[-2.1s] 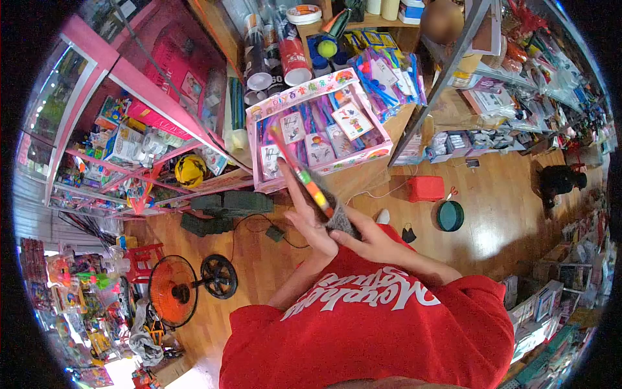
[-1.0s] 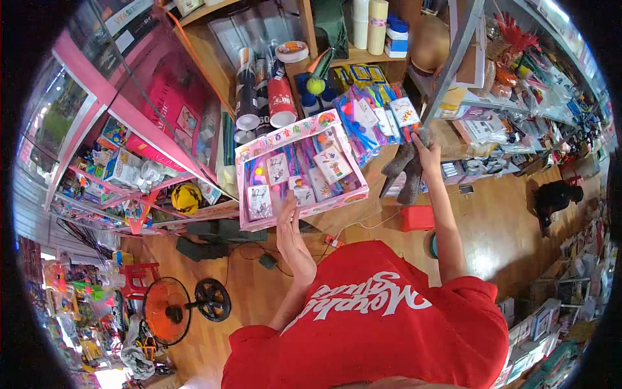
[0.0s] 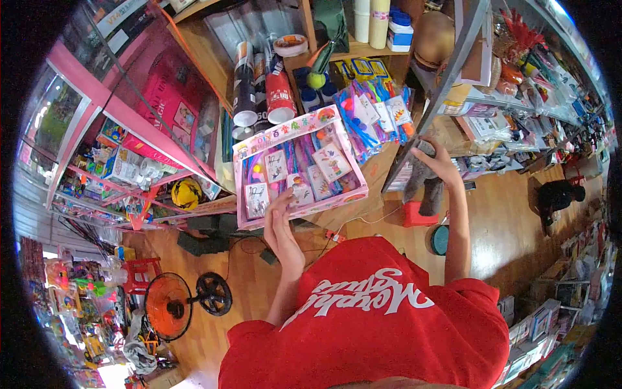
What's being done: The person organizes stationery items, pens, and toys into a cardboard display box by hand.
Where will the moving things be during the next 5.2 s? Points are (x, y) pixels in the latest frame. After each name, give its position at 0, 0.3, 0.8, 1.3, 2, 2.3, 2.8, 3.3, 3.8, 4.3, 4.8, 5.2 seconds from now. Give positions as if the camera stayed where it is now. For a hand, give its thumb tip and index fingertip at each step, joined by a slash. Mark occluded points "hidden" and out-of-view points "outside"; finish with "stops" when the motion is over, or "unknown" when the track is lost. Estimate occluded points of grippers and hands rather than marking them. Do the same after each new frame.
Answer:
gray cleaning cloth: (423, 175) (429, 192) (426, 217) (420, 217) (412, 210) (341, 206) (315, 218) (304, 234) (303, 235) (305, 231) (341, 221) (349, 224)
pipe cleaner craft packet with yellow and pink pompoms: (257, 194) (257, 194) (258, 188) (273, 187) (290, 196) (325, 184) (296, 192) (275, 204) (267, 208) (278, 205) (319, 224) (323, 222)
left hand: (274, 210)/(286, 195) (254, 190)/(243, 186) (271, 199)/(249, 195) (273, 193)/(257, 191) (279, 198)/(278, 196) (317, 212)/(316, 215) (301, 245)/(295, 221) (288, 244)/(290, 236) (279, 244)/(287, 233) (281, 248)/(288, 235) (327, 244)/(327, 237) (336, 247)/(294, 216)
right hand: (414, 151)/(420, 139) (422, 169)/(427, 157) (423, 196)/(422, 190) (418, 195)/(417, 190) (437, 190)/(424, 189) (336, 252)/(330, 231) (306, 274)/(292, 243) (299, 279)/(301, 241) (304, 277)/(294, 252) (301, 271)/(298, 238) (340, 226)/(332, 226) (335, 230)/(332, 229)

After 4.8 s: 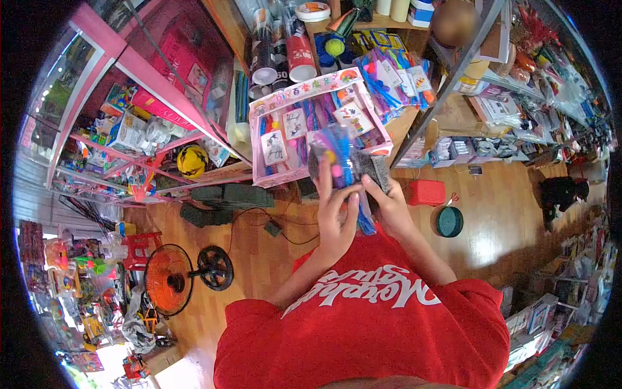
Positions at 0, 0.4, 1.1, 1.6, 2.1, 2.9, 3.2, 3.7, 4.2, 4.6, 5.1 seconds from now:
gray cleaning cloth: (367, 173) (375, 177) (352, 194) (341, 211) (362, 199) (434, 121) (447, 103) (461, 161) (453, 173) (440, 173) (360, 190)
pipe cleaner craft packet with yellow and pink pompoms: (345, 175) (350, 172) (308, 150) (314, 157) (328, 166) (413, 75) stops
pipe cleaner craft packet with black animals card: (273, 145) (273, 145) (273, 145) (273, 145) (273, 145) (273, 145) (273, 145) (273, 139) (277, 133) (291, 141) (333, 136)
left hand: (355, 194)/(354, 188) (363, 198)/(323, 160) (307, 182)/(318, 163) (302, 199)/(304, 167) (307, 198)/(319, 152) (297, 170)/(308, 143) (281, 161)/(285, 145) (281, 140)/(265, 136) (297, 135)/(280, 121) (270, 134)/(280, 131) (332, 176)/(334, 160)
right hand: (367, 177)/(357, 179) (362, 183)/(357, 182) (344, 227)/(341, 191) (338, 230)/(334, 184) (348, 219)/(342, 198) (427, 84)/(436, 91) (436, 91)/(450, 90) (463, 133)/(467, 134) (456, 149)/(456, 148) (448, 149)/(446, 149) (349, 229)/(345, 179)

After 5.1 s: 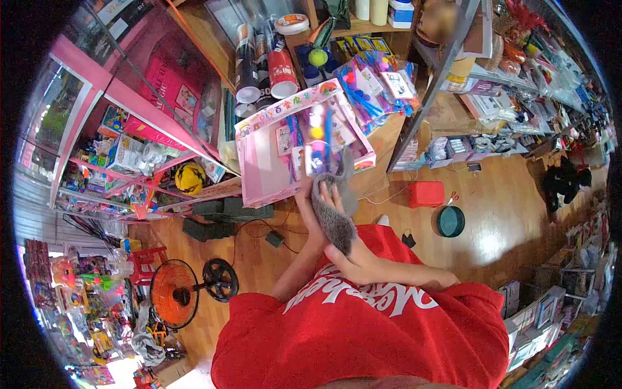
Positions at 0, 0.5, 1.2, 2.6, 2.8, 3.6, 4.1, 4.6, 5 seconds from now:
gray cleaning cloth: (335, 209) (327, 217) (350, 236) (354, 174) (351, 221) (405, 113) (433, 134) (421, 157) (304, 235)
pipe cleaner craft packet with black animals card: (317, 151) (297, 164) (325, 178) (331, 175) (303, 152) (377, 69) (375, 80) stops
pipe cleaner craft packet with dark sketch card: (285, 141) (285, 141) (285, 141) (285, 141) (285, 141) (285, 141) (284, 139) (276, 165) (274, 175)
left hand: (316, 191)/(318, 175) (288, 205)/(298, 168) (307, 193)/(271, 168) (329, 211)/(320, 189) (313, 183)/(300, 162) (301, 158)/(280, 156) (285, 147)/(276, 155) (271, 165)/(265, 149) (273, 212)/(283, 186)
right hand: (325, 248)/(321, 199) (314, 247)/(314, 202) (337, 211)/(334, 199) (346, 190)/(339, 169) (348, 219)/(337, 204) (390, 88)/(393, 84) (425, 109)/(427, 107) (432, 142)/(427, 135) (296, 288)/(287, 230)

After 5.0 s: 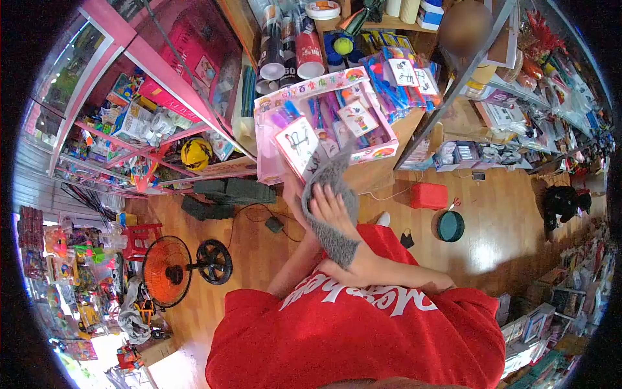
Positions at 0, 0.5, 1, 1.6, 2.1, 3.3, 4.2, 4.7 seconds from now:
gray cleaning cloth: (330, 209) (308, 218) (288, 214) (302, 192) (326, 190) (362, 174) (338, 182) (394, 185)
pipe cleaner craft packet with dark sketch card: (299, 148) (287, 167) (266, 185) (318, 191) (306, 180) (343, 159) (336, 160) (363, 124)
left hand: (293, 186)/(304, 162) (277, 219)/(299, 186) (259, 233)/(278, 194) (298, 227)/(301, 185) (293, 222)/(300, 178) (329, 216)/(344, 172) (316, 225)/(329, 161) (341, 150)/(347, 108)
right hand: (316, 266)/(312, 203) (292, 269)/(288, 213) (282, 250)/(272, 198) (314, 208)/(308, 179) (315, 215)/(308, 182) (358, 195)/(351, 137) (336, 194)/(337, 157) (389, 177)/(386, 161)

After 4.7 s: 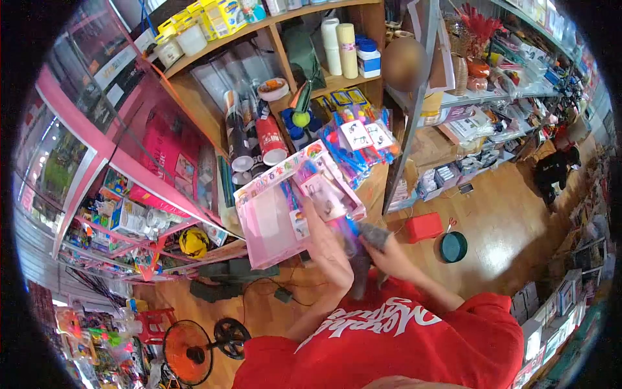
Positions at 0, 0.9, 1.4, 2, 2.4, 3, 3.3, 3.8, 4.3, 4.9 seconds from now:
gray cleaning cloth: (367, 248) (403, 185) (420, 218) (318, 292) (307, 298) (305, 268) (317, 290) (360, 281) (326, 280) (320, 266)
pipe cleaner craft packet with dark sketch card: (327, 202) (332, 143) stops
pipe cleaner craft packet with blue and purple stems: (297, 218) (297, 218) (280, 224) (294, 234) (268, 254) (325, 290) (280, 272) (304, 260) (291, 238) (313, 230)
left hand: (304, 243)/(305, 199) (300, 211)/(279, 215) (274, 208)/(281, 205) (289, 270)/(293, 243) (263, 301)/(287, 274) (294, 328)/(312, 282) (262, 321)/(271, 255) (310, 267)/(299, 246) (294, 282)/(303, 251) (308, 285)/(326, 258)
right hand: (361, 242)/(355, 229) (390, 168)/(394, 176) (425, 191)/(421, 196) (313, 325)/(307, 276) (302, 350)/(286, 304) (301, 293)/(295, 249) (311, 309)/(302, 283) (340, 276)/(339, 272) (325, 319)/(313, 279) (319, 286)/(313, 239)

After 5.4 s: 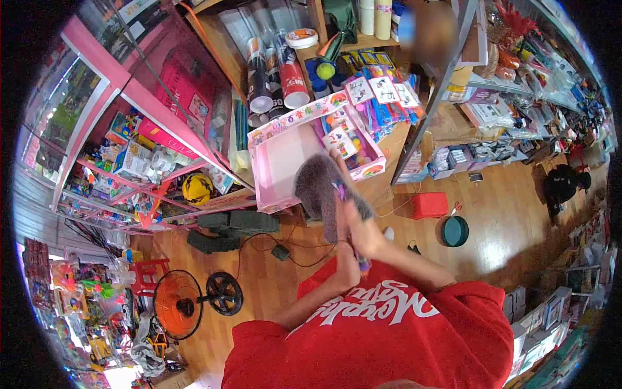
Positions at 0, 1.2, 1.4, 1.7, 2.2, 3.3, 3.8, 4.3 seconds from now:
gray cleaning cloth: (326, 194) (414, 131) (407, 119) (421, 133) (430, 149) (391, 180) (341, 207) (340, 208)
pipe cleaner craft packet with blue and purple stems: (348, 216) (384, 97) (378, 94) stops
pipe cleaner craft packet with colorful figures card: (339, 144) (339, 144) (339, 144) (333, 146) (311, 152) hidden (308, 188) (318, 187)
left hand: (325, 241)/(331, 213) (325, 133)/(313, 127) (336, 142)/(316, 144) (345, 153)/(319, 147) (315, 153)/(308, 145) (347, 222)/(364, 196) (315, 228)/(309, 198) (303, 220)/(308, 167)
right hand: (344, 206)/(336, 164) (406, 107)/(410, 112) (399, 97)/(404, 102) (414, 106)/(415, 114) (426, 123)/(426, 132) (372, 225)/(366, 177) (337, 252)/(321, 209) (337, 237)/(333, 195)

